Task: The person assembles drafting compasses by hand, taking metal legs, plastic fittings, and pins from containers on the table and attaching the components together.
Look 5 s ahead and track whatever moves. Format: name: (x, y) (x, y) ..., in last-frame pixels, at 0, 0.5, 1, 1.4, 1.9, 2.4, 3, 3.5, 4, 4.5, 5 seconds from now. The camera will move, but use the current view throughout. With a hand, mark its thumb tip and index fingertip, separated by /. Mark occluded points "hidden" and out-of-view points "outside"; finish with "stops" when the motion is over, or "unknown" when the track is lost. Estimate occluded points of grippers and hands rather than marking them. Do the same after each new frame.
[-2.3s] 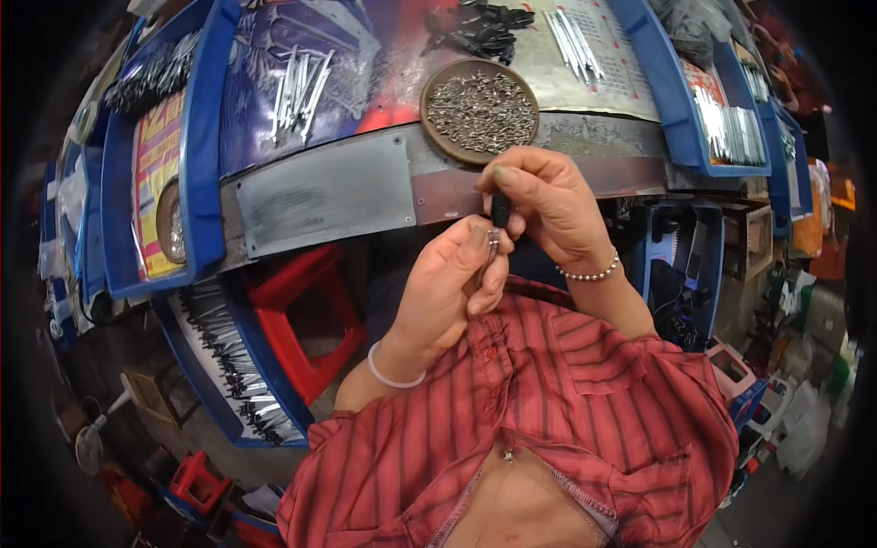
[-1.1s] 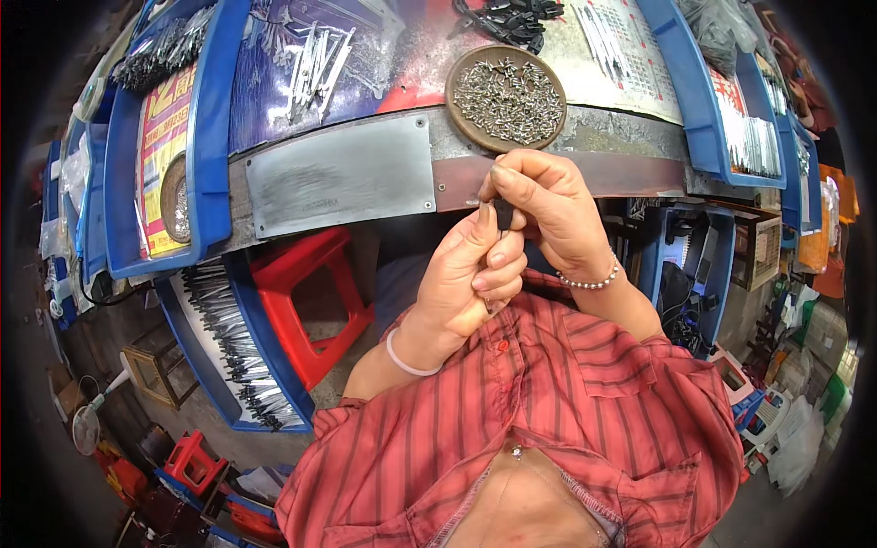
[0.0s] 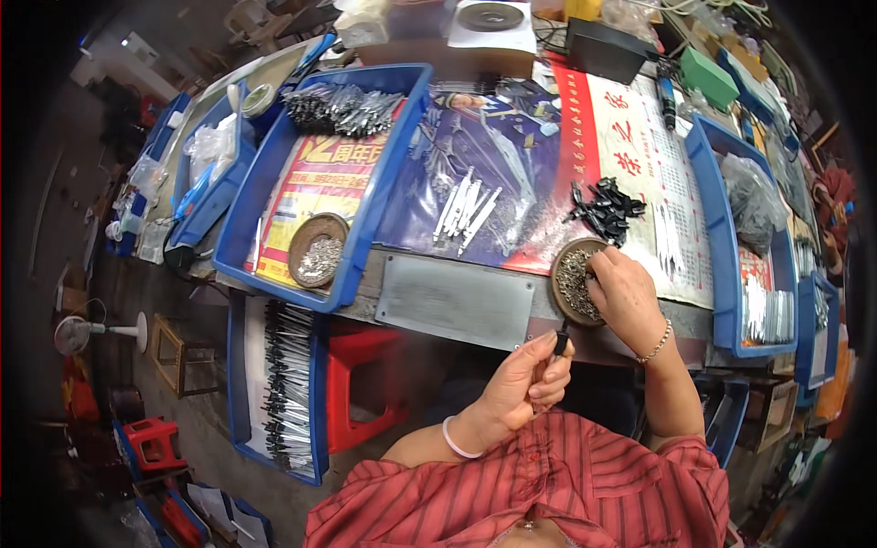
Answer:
black plastic compass head: (560, 341) (568, 345) (576, 347) (561, 345) (537, 329) (557, 323) (568, 335) (565, 332) (558, 332) (549, 340) (548, 346)
small metal pin: hidden hidden hidden (590, 254) hidden hidden (594, 334) hidden hidden hidden hidden
left hand: (546, 333)/(568, 349) (553, 335)/(573, 353) (562, 337)/(580, 354) (544, 337)/(568, 353) (526, 319)/(547, 335) (548, 316)/(568, 331) (551, 328)/(579, 331) (554, 327)/(572, 334) (542, 332)/(565, 341) (535, 329)/(557, 344) (536, 335)/(553, 353)
right hand: (596, 281)/(599, 270) (596, 271)/(600, 265) (601, 266)/(605, 262) (599, 262)/(602, 257) (574, 257)/(577, 252) (581, 246)/(574, 236) (604, 336)/(606, 328) (589, 339)/(590, 324) (567, 350)/(568, 342) (578, 307)/(576, 314) (574, 277)/(576, 266)

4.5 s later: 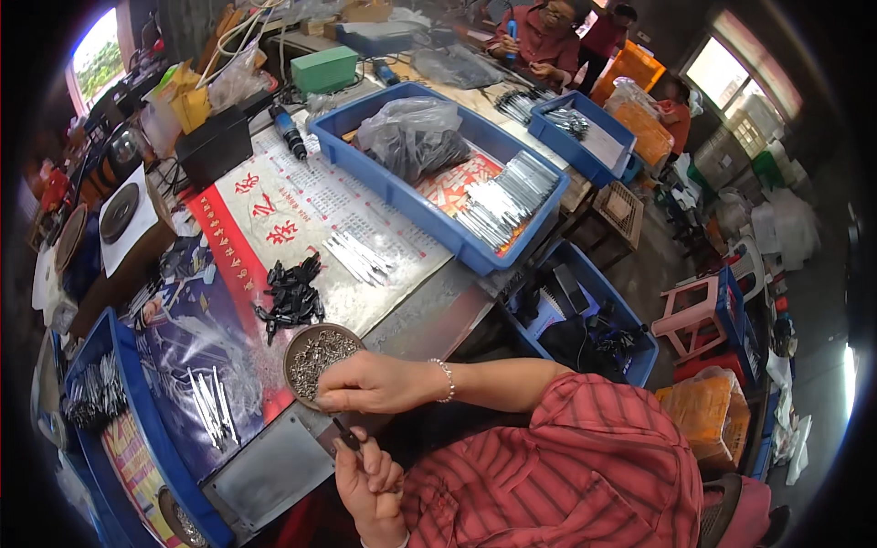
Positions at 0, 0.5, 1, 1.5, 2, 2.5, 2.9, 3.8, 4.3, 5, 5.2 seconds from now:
black plastic compass head: (348, 437) (351, 443) (352, 445) (354, 443) (361, 437) (350, 434) (351, 433) (360, 430) stops
left hand: (332, 441)/(355, 434) (336, 445)/(360, 444) (337, 445)/(360, 443) (337, 443)/(361, 444) (345, 437)/(370, 435) (335, 437)/(360, 438) (336, 442)/(362, 431) (342, 442)/(365, 431) (347, 444)/(357, 435) (352, 436)/(375, 429) (344, 436)/(371, 434)
right hand: (327, 409)/(338, 407) (321, 370)/(314, 360) (318, 371)/(315, 362) (317, 372)/(318, 365) (334, 381)/(326, 375) (364, 438)/(354, 431) (364, 438)/(357, 432) (373, 441)/(367, 429) (369, 439)/(369, 429) (360, 424)/(360, 429) (347, 406)/(340, 405)

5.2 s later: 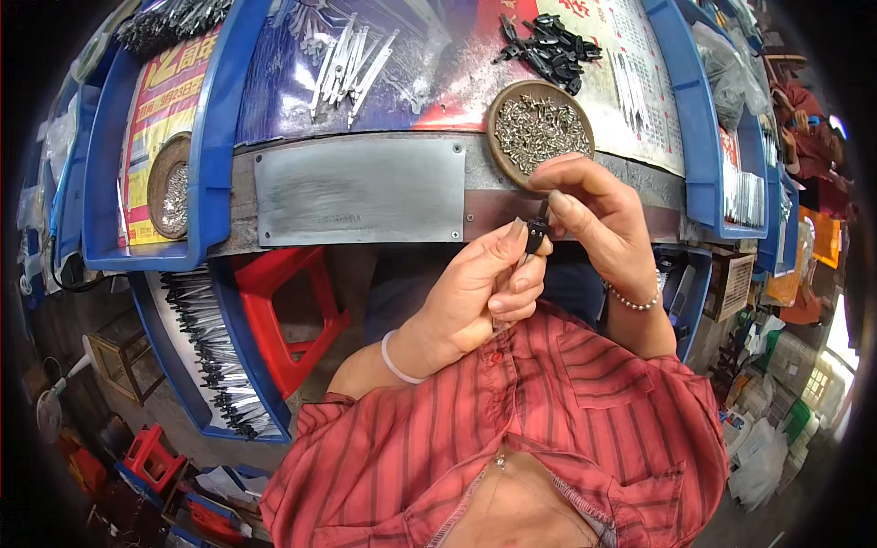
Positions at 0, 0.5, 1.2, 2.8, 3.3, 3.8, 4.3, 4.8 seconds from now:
joined pair of metal compass legs: (510, 288) (478, 285) outside hidden hidden hidden hidden hidden
left hand: (509, 222)/(543, 247) (481, 222)/(519, 203) (372, 194)/(352, 169) (358, 169)/(353, 146) (357, 174)/(351, 152) (344, 142)/(347, 121) (320, 71)/(317, 47) (273, 64)/(269, 61)
right hand: (556, 198)/(540, 189) (536, 260)/(537, 233) outside unknown

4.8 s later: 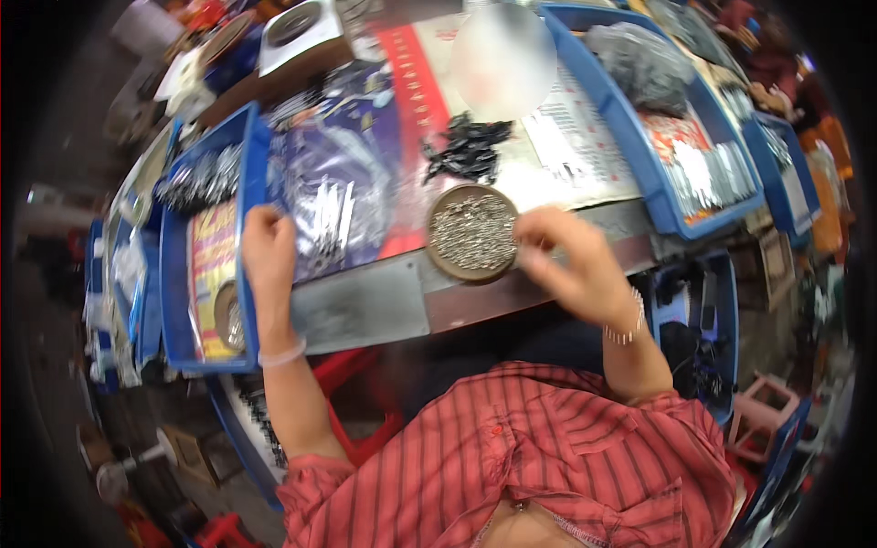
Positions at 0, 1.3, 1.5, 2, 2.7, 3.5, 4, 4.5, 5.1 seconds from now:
silver metal compass leg: hidden (472, 291) (489, 328) (479, 337) (474, 343) (463, 333) (441, 334) hidden hidden
silver metal compass leg with needle: hidden hidden hidden (499, 340) (500, 342) (490, 339) (556, 321) (488, 353) (461, 389)
left hand: (283, 223)/(280, 220) (471, 298)/(493, 302) (487, 309)/(504, 316) (504, 338)/(513, 339) (504, 340)/(512, 342) (487, 333)/(494, 340) (434, 344)/(436, 285) (179, 345)/(208, 294) (221, 290)/(244, 260)
right hand: (532, 259)/(530, 239) (504, 359)/(497, 345) (536, 330)/(525, 314) (500, 320)/(498, 317) (497, 324)/(498, 322) (517, 361)/(501, 357) (535, 337)/(530, 318) (504, 350)/(500, 347) (460, 407)/(465, 394)

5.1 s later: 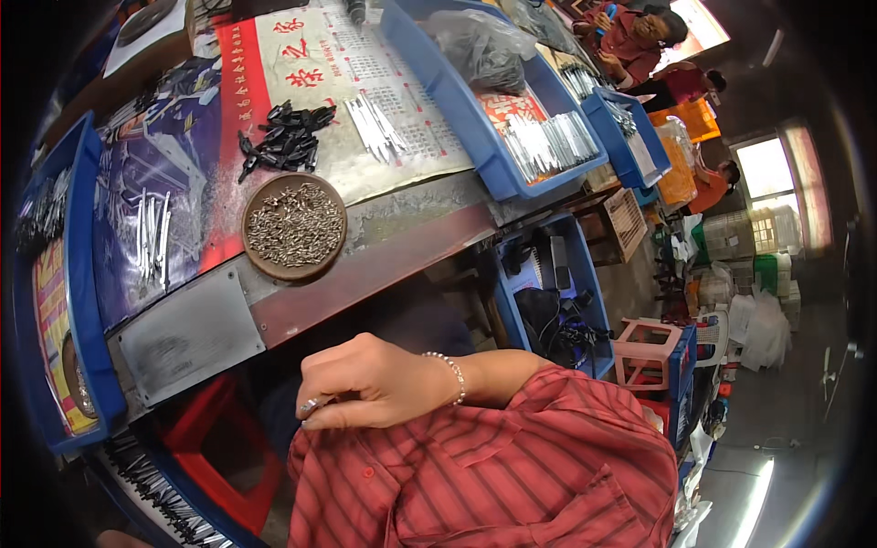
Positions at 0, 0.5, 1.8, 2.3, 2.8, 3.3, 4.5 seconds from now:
silver metal compass leg with needle: (312, 406) (289, 419) (316, 403) (327, 419) (312, 406) (314, 400) (241, 294)
left hand: (54, 344)/(71, 306) (67, 273)/(92, 231) unknown
right hand: (320, 426)/(319, 410) (305, 437)/(301, 422) (321, 420)/(321, 406) (329, 431)/(327, 422) (317, 412)/(310, 406) (318, 413)/(313, 401) (252, 302)/(225, 269)

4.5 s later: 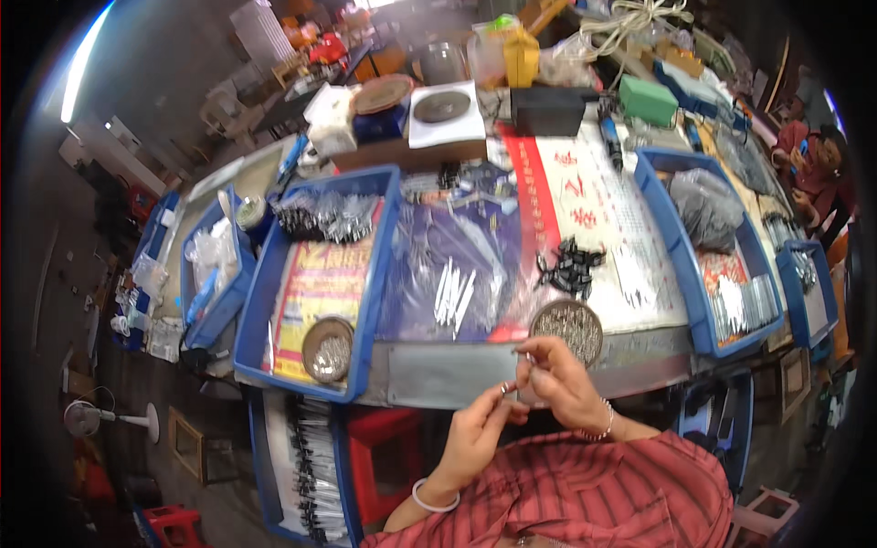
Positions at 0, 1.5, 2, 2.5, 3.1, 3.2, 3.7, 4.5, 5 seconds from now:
silver metal compass leg: (506, 390) (553, 406) (559, 411) (561, 414) (564, 418) (566, 416) (565, 414) (565, 412) hidden
silver metal compass leg with needle: (528, 364) (572, 406) (567, 405) (569, 409) (561, 418) (563, 416) stops
left hand: (506, 405)/(514, 384) (550, 413)/(555, 403) (557, 417)/(558, 412) (562, 428)/(560, 426) (570, 396)/(569, 400) (569, 393)/(572, 399) (565, 391)/(569, 398) (560, 392)/(565, 397) (456, 317)/(451, 307)
right hand: (533, 372)/(522, 345) (573, 404)/(567, 402) (564, 413)/(563, 402) (564, 417)/(565, 407) (563, 375)/(569, 385) (563, 372)/(569, 381) (556, 371)/(566, 380) (553, 372)/(560, 383) (572, 373)/(570, 385)

